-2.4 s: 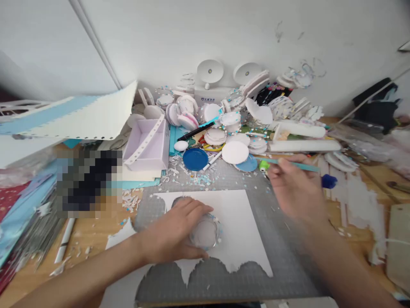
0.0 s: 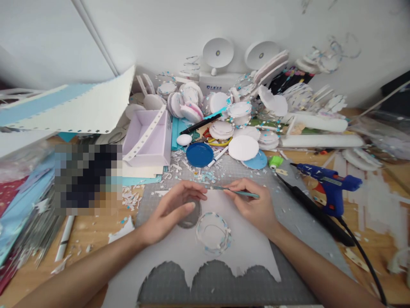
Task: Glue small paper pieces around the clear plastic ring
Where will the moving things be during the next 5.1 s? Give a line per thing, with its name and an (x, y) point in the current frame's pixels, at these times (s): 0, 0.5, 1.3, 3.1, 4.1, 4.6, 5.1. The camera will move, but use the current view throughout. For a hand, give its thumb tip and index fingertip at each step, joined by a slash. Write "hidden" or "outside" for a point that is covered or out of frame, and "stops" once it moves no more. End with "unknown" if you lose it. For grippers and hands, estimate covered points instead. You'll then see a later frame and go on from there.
teal tweezers: (237, 192) (250, 205) (245, 208) (156, 307) (175, 252) (175, 254) (173, 256)
blue hot glue gun: (332, 183) (332, 183) (332, 183) (332, 183) (260, 197) (261, 203) (260, 204)
tiny paper piece: (211, 188) (205, 196) (205, 202) (182, 230) (204, 212) (204, 215) (203, 216)
left hand: (194, 203)/(205, 191) (203, 203)/(205, 199) (203, 204)/(206, 205) (178, 262)/(163, 298) (194, 232)/(176, 251) (195, 236)/(173, 254) (196, 237)/(173, 254)
right hand: (227, 191)/(230, 195) (238, 204)/(246, 207) (233, 209)/(243, 210) (322, 203)/(345, 200) (245, 204)/(253, 207) (244, 208)/(248, 197) (243, 209)/(247, 198)

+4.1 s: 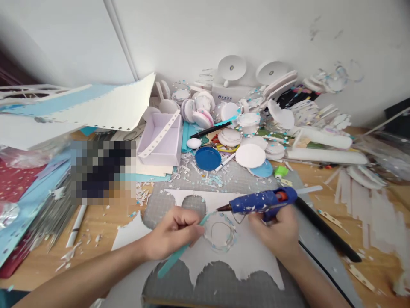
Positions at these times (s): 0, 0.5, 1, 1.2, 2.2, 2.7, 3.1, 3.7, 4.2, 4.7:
teal tweezers: (185, 246) (185, 247) (184, 248) (184, 249) (203, 268) (255, 287) (290, 197) (253, 205) (250, 204) (248, 204)
clear ring with blue and white paper decorations: (220, 232) (220, 232) (220, 232) (220, 232) (220, 232) (220, 232) (220, 232) (219, 241) stops
blue hot glue gun: (266, 203) (266, 208) (265, 209) (263, 211) (338, 198) stops
tiny paper piece: (214, 210) (213, 213) (212, 214) (212, 214) hidden hidden hidden (225, 220) (224, 218) (222, 218)
left hand: (204, 229)/(186, 245) (204, 232)/(183, 247) (206, 233)/(183, 247) (206, 233)/(181, 247) (207, 221)/(214, 255) (241, 235)/(210, 268) (205, 231)/(189, 248) (207, 226)/(197, 228) stops
right hand: (252, 208)/(260, 212) (250, 212)/(254, 202) (249, 213)/(253, 203) (247, 211)/(252, 207) (341, 239)/(336, 220) (256, 281)/(235, 263) (269, 196)/(267, 196) (249, 205)/(246, 208) (244, 205)/(242, 208) (244, 204)/(242, 206)

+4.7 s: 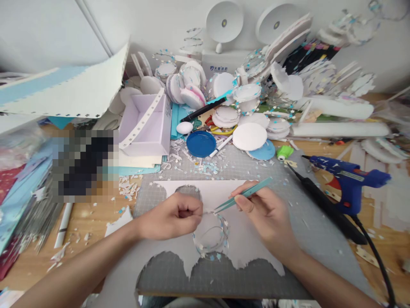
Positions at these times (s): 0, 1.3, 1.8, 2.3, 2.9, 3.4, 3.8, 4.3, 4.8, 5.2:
teal tweezers: (243, 195) (249, 219) (246, 213) (272, 164) (247, 171) (251, 174) (243, 196) stops
clear ring with blue and white paper decorations: (211, 235) (213, 224) (211, 213) (209, 223) (217, 221) (218, 226) stops
tiny paper piece: hidden hidden hidden hidden hidden hidden (203, 197) (204, 204) stops
left hand: (199, 220)/(186, 224) (200, 213)/(184, 228) (203, 213)/(197, 229) (196, 214)/(186, 224) (201, 216)/(180, 225) (198, 203)/(187, 224) (199, 200)/(202, 201) (201, 207)/(203, 210) stops
right hand: (238, 196)/(236, 197) (229, 218)/(234, 234) (227, 211)/(229, 226) (281, 148)/(257, 161) (238, 171)/(242, 172) (241, 172)/(244, 174) (236, 195)/(244, 197) (237, 195)/(243, 195) (235, 195)/(242, 197) (236, 196)/(245, 199)

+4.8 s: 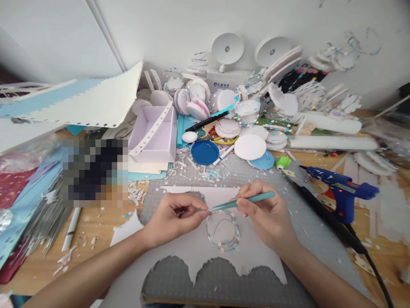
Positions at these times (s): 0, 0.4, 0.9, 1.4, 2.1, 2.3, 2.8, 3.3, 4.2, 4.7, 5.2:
teal tweezers: (244, 201) (244, 202) (212, 208) (200, 210) (192, 199) (191, 212) (178, 215) (179, 223) (187, 231) stops
blue hot glue gun: (343, 190) (343, 190) (343, 190) (343, 190) (343, 190) (343, 190) (343, 190) (405, 175) (263, 193) (264, 195) (278, 191)
tiny paper piece: (210, 210) (210, 210) hidden hidden hidden hidden hidden hidden (211, 198) stops
left hand: (208, 214)/(209, 217) (208, 213)/(208, 216) (199, 202)/(195, 226) (191, 197)/(170, 223) (186, 188)/(170, 207) (183, 184)/(185, 200) (191, 190)/(185, 209) (196, 196)/(189, 216) (204, 210)/(191, 228) stops
right hand: (240, 200)/(246, 202) (240, 201)/(248, 205) (221, 224)/(212, 236) (207, 223)/(200, 217) (210, 218)/(193, 199) (258, 219)/(241, 204) unknown

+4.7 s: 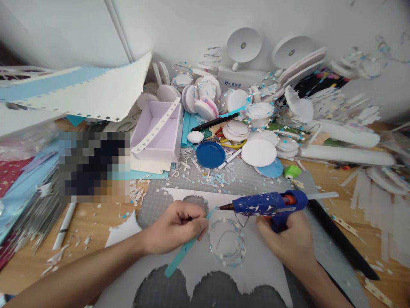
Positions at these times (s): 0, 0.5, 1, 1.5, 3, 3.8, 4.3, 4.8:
teal tweezers: (189, 243) (189, 242) (190, 241) (198, 245) (260, 212) (255, 212) (252, 209) (253, 209)
clear ring with blue and white paper decorations: (227, 242) (227, 242) (227, 242) (227, 242) (221, 252) (219, 247) stops
blue hot glue gun: (272, 206) (291, 205) (375, 214) (370, 214) stops
tiny paper piece: (217, 207) (216, 205) hidden hidden (229, 228) (224, 225) stops
left hand: (207, 220)/(194, 240) (207, 220)/(195, 240) (202, 213)/(199, 237) (204, 212)/(208, 236) (211, 232)/(201, 245) (215, 228)/(202, 243) (215, 225)/(200, 241) (214, 225)/(199, 241)
right hand: (260, 214)/(266, 223) (267, 207)/(277, 216) (351, 216)/(368, 228) (370, 238)/(367, 231) (255, 213)/(252, 212) (246, 213)/(247, 215) (247, 210)/(245, 209) (247, 212)/(245, 210)

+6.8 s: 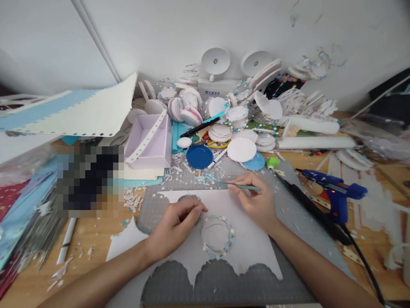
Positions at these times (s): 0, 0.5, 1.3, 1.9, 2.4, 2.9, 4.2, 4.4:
teal tweezers: (241, 186) (245, 185) (239, 198) (239, 203) (240, 204) (235, 203) (237, 196) (240, 191)
tiny paper piece: hidden hidden (204, 204) (204, 205) (201, 204) (206, 212) (211, 207) (216, 196)
left hand: (202, 206)/(207, 214) (200, 201)/(205, 208) (202, 205)/(203, 208) (202, 209)/(205, 208) (199, 207)/(200, 208) (204, 214)/(202, 216) (206, 215)/(202, 217) (203, 200)/(200, 208)
right hand: (232, 186)/(237, 189) (236, 185)/(244, 188) (234, 200)/(244, 199) (231, 206)/(239, 203) (232, 207)/(242, 204) (233, 204)/(242, 202) (235, 197)/(243, 198) (240, 190)/(248, 192)

